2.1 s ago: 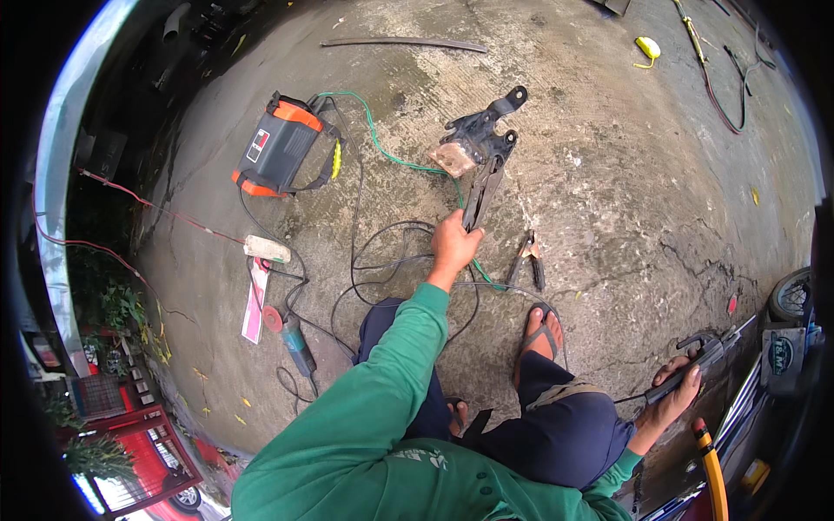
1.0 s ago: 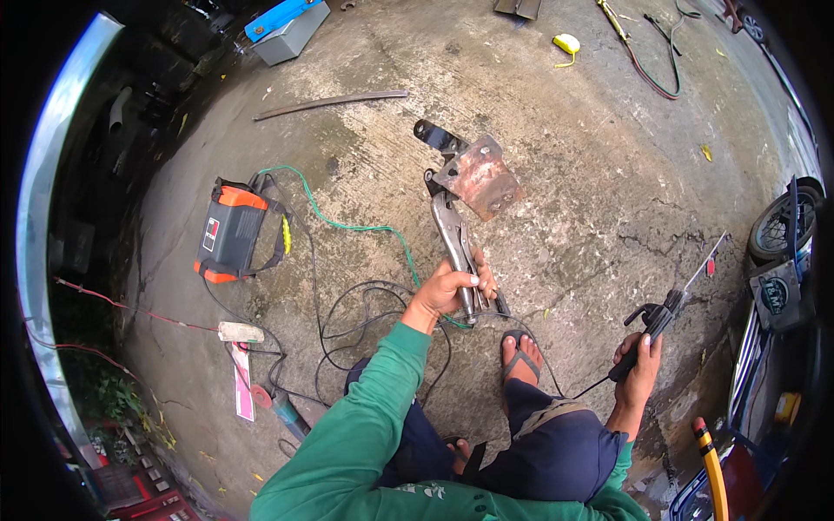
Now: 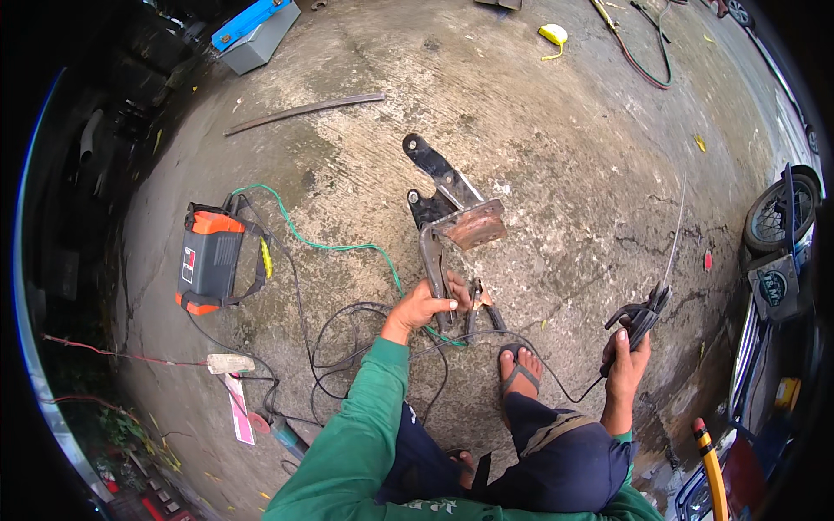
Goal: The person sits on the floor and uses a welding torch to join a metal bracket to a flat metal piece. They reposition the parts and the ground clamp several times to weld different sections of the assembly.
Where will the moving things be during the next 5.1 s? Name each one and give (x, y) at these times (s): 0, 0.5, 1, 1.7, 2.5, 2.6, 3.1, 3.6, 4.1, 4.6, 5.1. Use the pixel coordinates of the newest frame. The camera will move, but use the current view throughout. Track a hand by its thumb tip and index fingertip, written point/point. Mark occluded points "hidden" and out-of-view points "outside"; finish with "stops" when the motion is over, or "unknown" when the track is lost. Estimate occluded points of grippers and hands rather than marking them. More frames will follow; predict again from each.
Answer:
metal bracket with rusty plate: (456, 208) (460, 209) (458, 222) (459, 221) (474, 231) (467, 233) (457, 243) (460, 235) (464, 231) (472, 229) (472, 229)
locking pliers: (434, 267) (427, 251) (420, 251) (423, 250) (421, 206) (416, 208) (418, 203) (436, 191) (438, 188) (453, 158) (453, 158)
welding electrode holder with rod: (641, 323) (589, 285) (588, 294) (600, 302) (618, 303) (615, 301) (606, 296) (614, 315) (619, 332) (669, 366) (658, 365)
copper ground clamp: (481, 303) (481, 303) (481, 303) (481, 303) (481, 303) (481, 303) (481, 303) (481, 303) (481, 303) (478, 300) (418, 288)
left hand: (453, 298)/(460, 277) (442, 271)/(443, 261) (428, 275)/(428, 271) (429, 272)/(416, 276) (399, 222)/(394, 210) (395, 225)/(391, 212) (396, 213)/(402, 201) (411, 191)/(422, 184) (419, 182)/(431, 162) (465, 318)/(452, 310) (418, 283)/(409, 290)
right hand: (619, 327)/(622, 321) (580, 309)/(590, 300) (575, 316)/(587, 307) (583, 324)/(596, 315) (600, 320)/(613, 313) (599, 318)/(612, 312) (586, 316)/(604, 304) (592, 331)/(608, 320) (600, 345)/(614, 332) (657, 374)/(658, 369) (641, 373)/(644, 367)

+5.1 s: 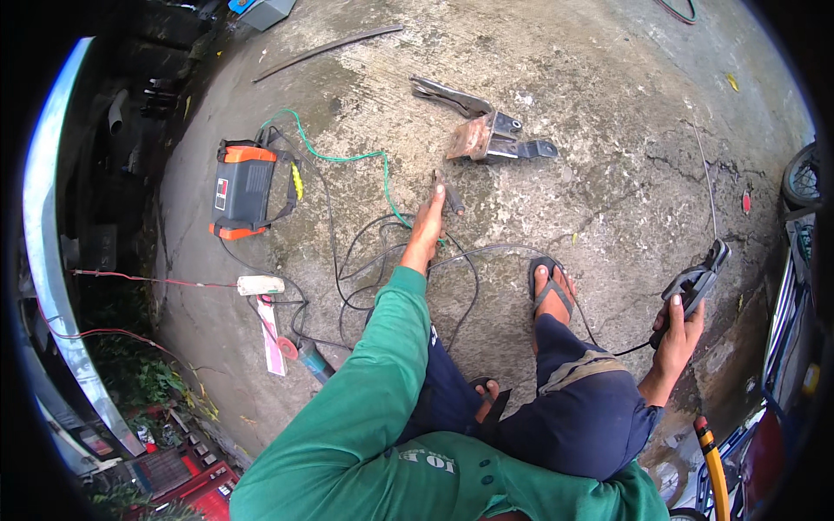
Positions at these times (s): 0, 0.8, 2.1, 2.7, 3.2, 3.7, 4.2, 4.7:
welding electrode holder with rod: (695, 287) (688, 296) (643, 279) (642, 261) (681, 257) (609, 143) (622, 130) (632, 143)
copper ground clamp: (443, 195) (434, 191) (420, 128) stops
long flat metal bar: (326, 47) (326, 47) (326, 47) (326, 47) (326, 47) (326, 47) (326, 47) (343, 52)
left hand: (445, 193)/(439, 205) (439, 215)/(411, 194) (408, 152)/(398, 116) (472, 150)/(479, 102) (486, 146)/(505, 116) (484, 145)/(484, 101) (360, 59)/(352, 47) (357, 53)/(364, 36)
right hand: (676, 294)/(679, 288) (674, 312)/(683, 292) (640, 304)/(649, 280) (634, 285)/(642, 267) (670, 270)/(663, 248) (599, 161)/(612, 156) (608, 144)/(629, 135) (608, 153)/(637, 147)

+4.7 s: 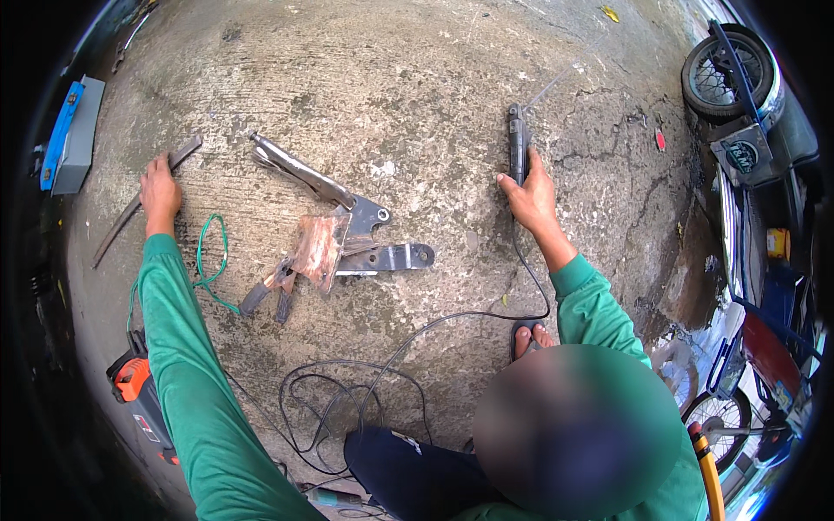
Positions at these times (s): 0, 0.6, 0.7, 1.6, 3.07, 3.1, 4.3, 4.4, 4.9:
welding electrode holder with rod: (517, 145) (567, 171) (562, 183) (539, 245) (610, 397) stops
long flat metal bar: (141, 197) (86, 245) (65, 303) hidden (497, 340) (497, 335) (516, 311) (516, 311) (511, 330)
left hand: (155, 189)/(153, 162) (92, 249)/(80, 236) (66, 294)/(55, 287) unknown
right hand: (495, 175)/(525, 148) (545, 199)/(559, 179) (545, 209)/(564, 186) (517, 255)/(540, 233) (522, 353)/(520, 323) (526, 349)/(524, 320) (502, 310)/(501, 286) (503, 312)/(501, 287) (508, 329)/(511, 306)

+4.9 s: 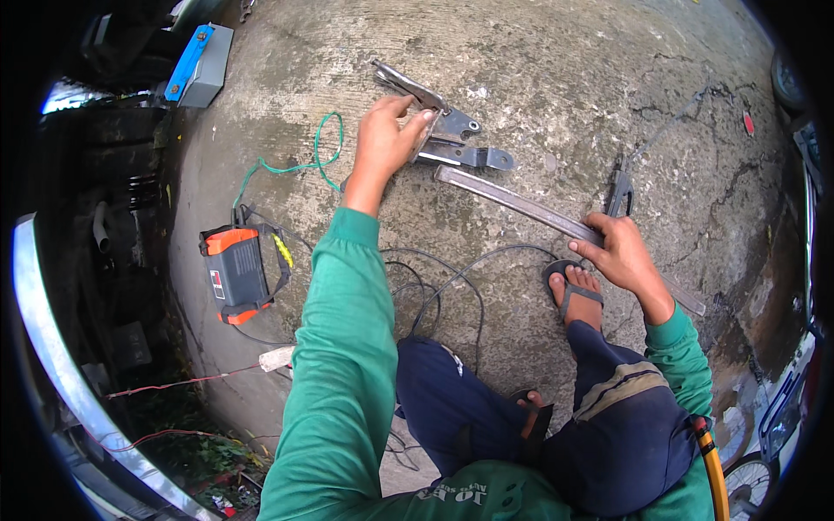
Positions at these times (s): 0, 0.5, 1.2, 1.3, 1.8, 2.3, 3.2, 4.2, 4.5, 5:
welding electrode holder with rod: (620, 194) (620, 194) (588, 149) (613, 140) (624, 173) (644, 239) (610, 248) (605, 236) stops
long flat metal bar: (573, 229) (353, 166) (263, 179) (267, 162) (284, 113) (292, 109) stops
left hand: (424, 117)/(412, 102) (390, 202)/(402, 205) (271, 172)/(274, 179) (268, 155)/(271, 159) (278, 105)/(276, 108) (373, 164)/(370, 156) (417, 178)/(410, 174) (462, 386)/(449, 383) stops
right hand: (576, 240)/(584, 225) (580, 186)/(592, 172) (606, 179)/(605, 160) (635, 170)/(630, 149) (651, 208)/(655, 193) (667, 254)/(668, 222) (633, 261)/(634, 229) (618, 251)/(619, 217) stops

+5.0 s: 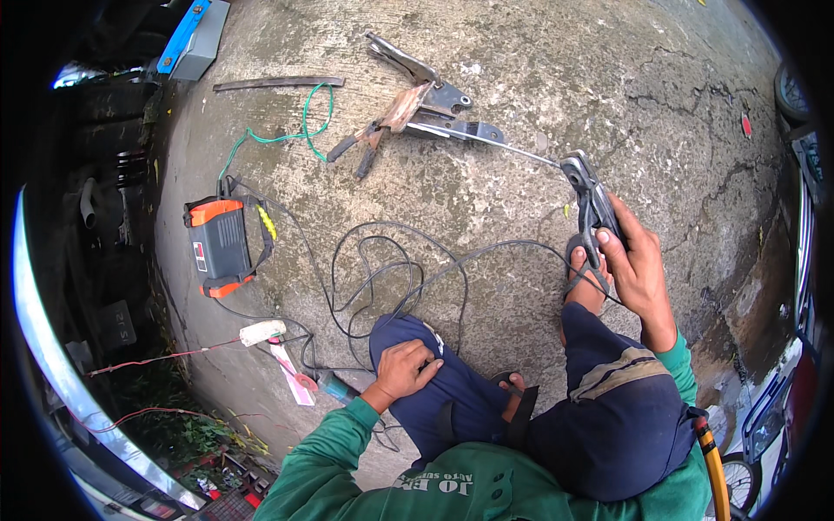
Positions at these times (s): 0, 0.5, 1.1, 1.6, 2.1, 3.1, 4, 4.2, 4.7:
welding electrode holder with rod: (592, 202) (597, 201) (602, 203) (608, 209) (591, 205) (588, 206) (589, 207) (589, 206) (596, 210)

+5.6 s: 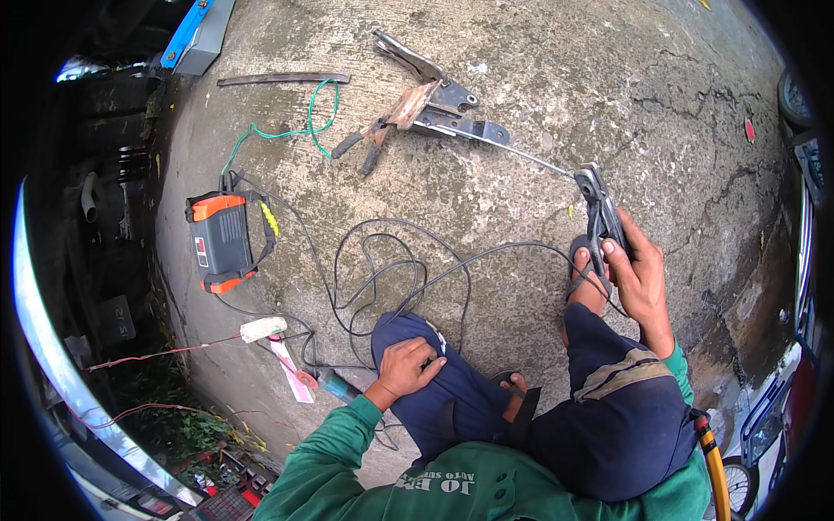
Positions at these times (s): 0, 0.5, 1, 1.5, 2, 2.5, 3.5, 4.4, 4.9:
metal bracket with rusty plate: (431, 111) (431, 111) (431, 111) (431, 111) (431, 111) (431, 111) (431, 111) (431, 111) (443, 125)
welding electrode holder with rod: (601, 214) (599, 214) (599, 213) (597, 213) (613, 215) (602, 210) (665, 211) (687, 226) (686, 216)
left hand: (444, 360)/(430, 360) (444, 360)/(431, 360) (444, 360)/(430, 359) (444, 359)/(430, 358) (444, 360)/(430, 360) (442, 361)/(428, 361) (447, 365)/(436, 362) (395, 48)/(378, 53) (391, 31)/(389, 37)
right hand: (609, 242)/(610, 213) (606, 242)/(609, 213) (606, 241)/(608, 211) (606, 239)/(608, 208) (617, 245)/(620, 215) (610, 239)/(611, 207) (660, 235)/(659, 213) (686, 240)/(685, 220) (682, 224)/(679, 214)

